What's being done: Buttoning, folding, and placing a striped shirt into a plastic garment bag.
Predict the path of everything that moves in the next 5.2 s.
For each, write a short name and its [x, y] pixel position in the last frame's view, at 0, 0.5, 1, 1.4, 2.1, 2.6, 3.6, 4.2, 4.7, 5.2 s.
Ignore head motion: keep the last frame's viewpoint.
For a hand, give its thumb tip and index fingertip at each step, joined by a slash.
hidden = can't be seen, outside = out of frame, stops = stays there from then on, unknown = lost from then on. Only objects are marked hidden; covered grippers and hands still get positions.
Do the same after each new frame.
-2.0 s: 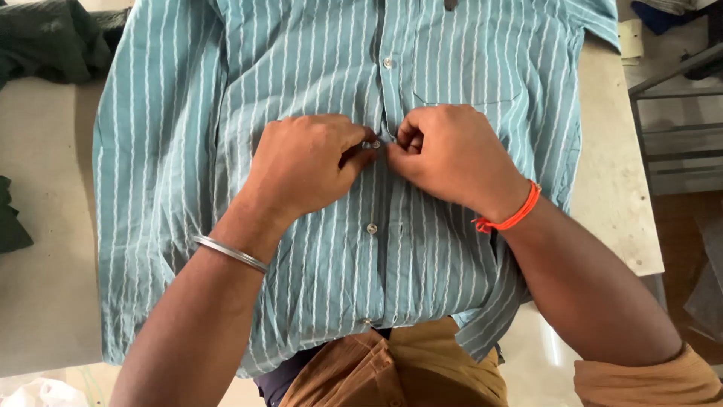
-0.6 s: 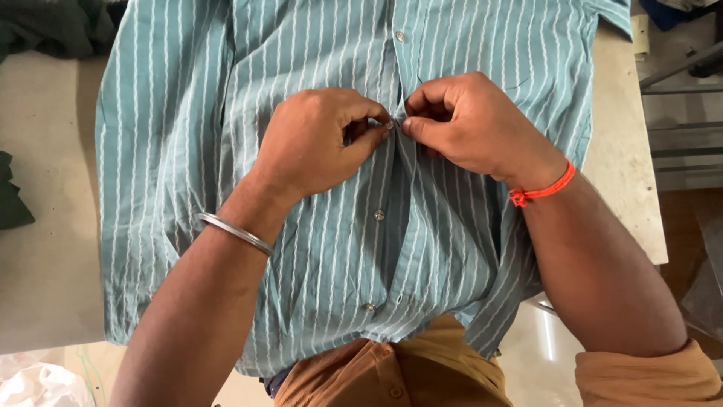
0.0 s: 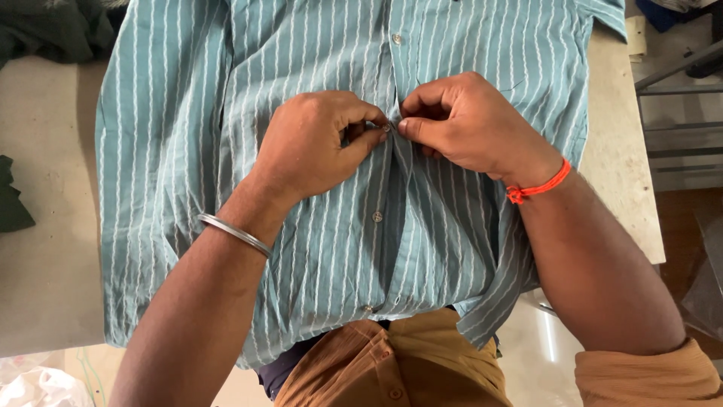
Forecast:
teal striped shirt: [387, 128] [388, 129] [386, 132] [386, 137] [385, 135] [383, 136] [384, 131] [380, 137] stops
left hand: [380, 133]/[379, 125] [382, 134]/[380, 124] [376, 134]/[374, 130] [384, 141]/[396, 98] [376, 128]/[375, 132] [376, 135]/[372, 134] [380, 123]/[371, 114] [368, 148]/[359, 146] [371, 148]/[362, 145] [371, 139]/[361, 136]
right hand: [401, 125]/[401, 131] [401, 127]/[397, 129] [417, 129]/[393, 128] [401, 139]/[399, 134] [398, 140]/[392, 137] [395, 144]/[389, 137] [398, 132]/[393, 117] [396, 143]/[390, 136] [388, 141]/[390, 134] [385, 140]/[392, 132]

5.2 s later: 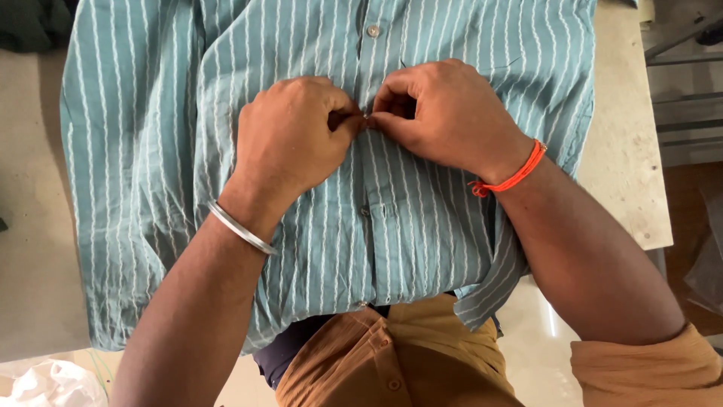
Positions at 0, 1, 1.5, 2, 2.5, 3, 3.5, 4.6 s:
teal striped shirt: [367, 121] [375, 116] [371, 108] [370, 118] [359, 103] [363, 60] [366, 88] [376, 102]
left hand: [360, 122]/[350, 118] [376, 127]/[371, 104] [368, 118]/[360, 93] [368, 141]/[366, 100] [373, 120]/[355, 40] [373, 51]/outside [362, 76]/outside [344, 199]/[337, 196]

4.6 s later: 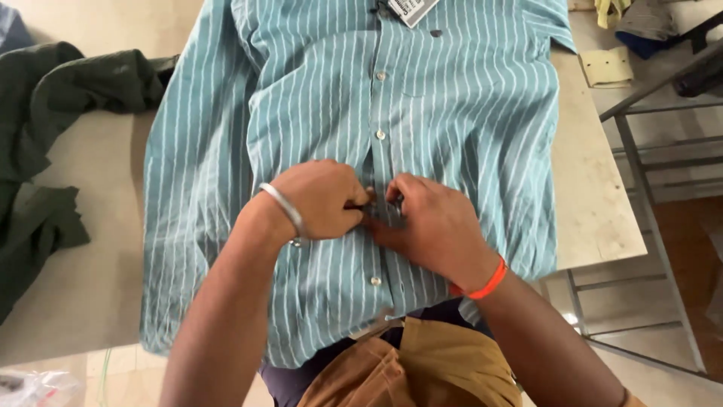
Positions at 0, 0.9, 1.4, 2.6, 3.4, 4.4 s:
left hand: [358, 215]/[352, 214] [363, 203]/[369, 192] [371, 198]/[370, 187] [375, 203]/[374, 177] [355, 189]/[365, 190] [365, 185]/[360, 186]
right hand: [372, 229]/[393, 199] [404, 196]/[403, 190] [395, 189]/[392, 186] [389, 199]/[384, 197] [386, 208]/[387, 187] [390, 203]/[381, 183]

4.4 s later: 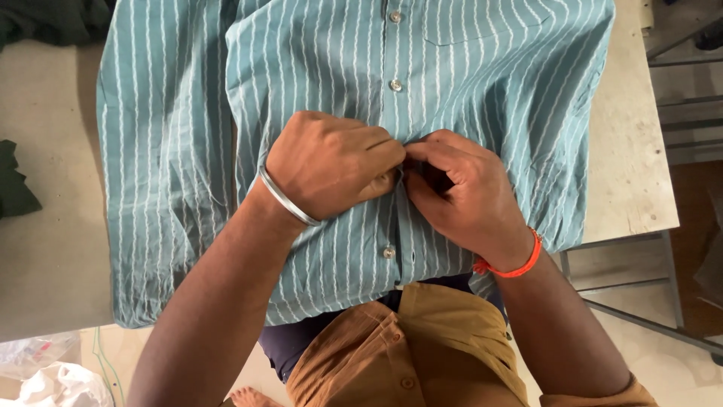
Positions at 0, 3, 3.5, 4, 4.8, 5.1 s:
teal striped shirt: [393, 90] [392, 85] [393, 87] [395, 87] [401, 109] [395, 115]
left hand: [386, 155]/[380, 155] [388, 182]/[383, 162] [387, 182]/[384, 163] [390, 183]/[386, 162] [400, 269]/[392, 244] [380, 307]/[388, 286]

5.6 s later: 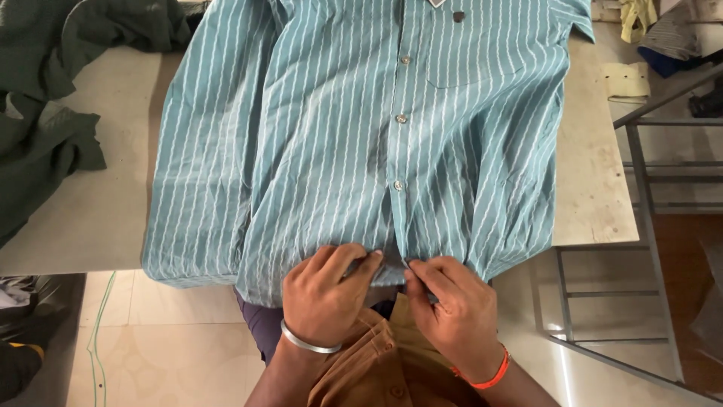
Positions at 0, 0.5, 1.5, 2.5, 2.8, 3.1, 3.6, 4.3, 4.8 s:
teal striped shirt: [399, 119] [406, 119] [409, 127] [407, 133] [407, 137] [408, 139] [408, 142] [416, 160] [410, 199]
left hand: [368, 270]/[379, 253] [396, 277]/[398, 265] [395, 287]/[401, 275] [392, 286]/[391, 281] [391, 289]/[397, 290] [394, 291]/[397, 293] [308, 275]/[268, 255] [268, 291]/[257, 284] [269, 351]/[231, 297]
right hand: [410, 271]/[414, 262] [423, 272]/[425, 265] [421, 287]/[416, 278] [405, 290]/[407, 278] [407, 290]/[413, 286] [411, 291]/[417, 289] [480, 238]/[540, 204] [582, 238]/[586, 228] [584, 280]/[587, 257]

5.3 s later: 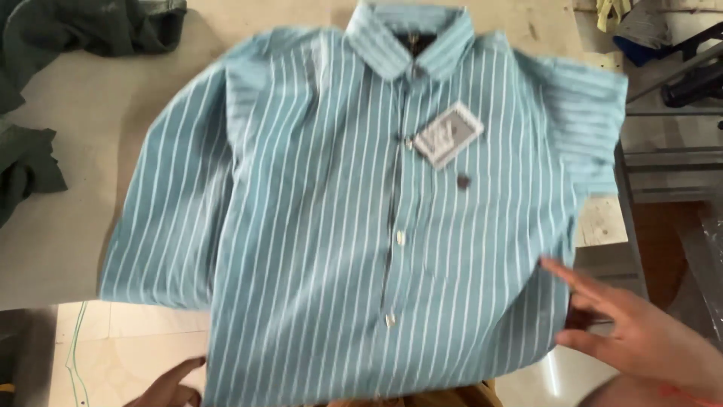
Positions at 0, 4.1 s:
teal striped shirt: [393, 260] [439, 95]
left hand: [230, 370]/[207, 327] [326, 13]/outside
right hand: [562, 329]/[555, 261] [637, 30]/outside

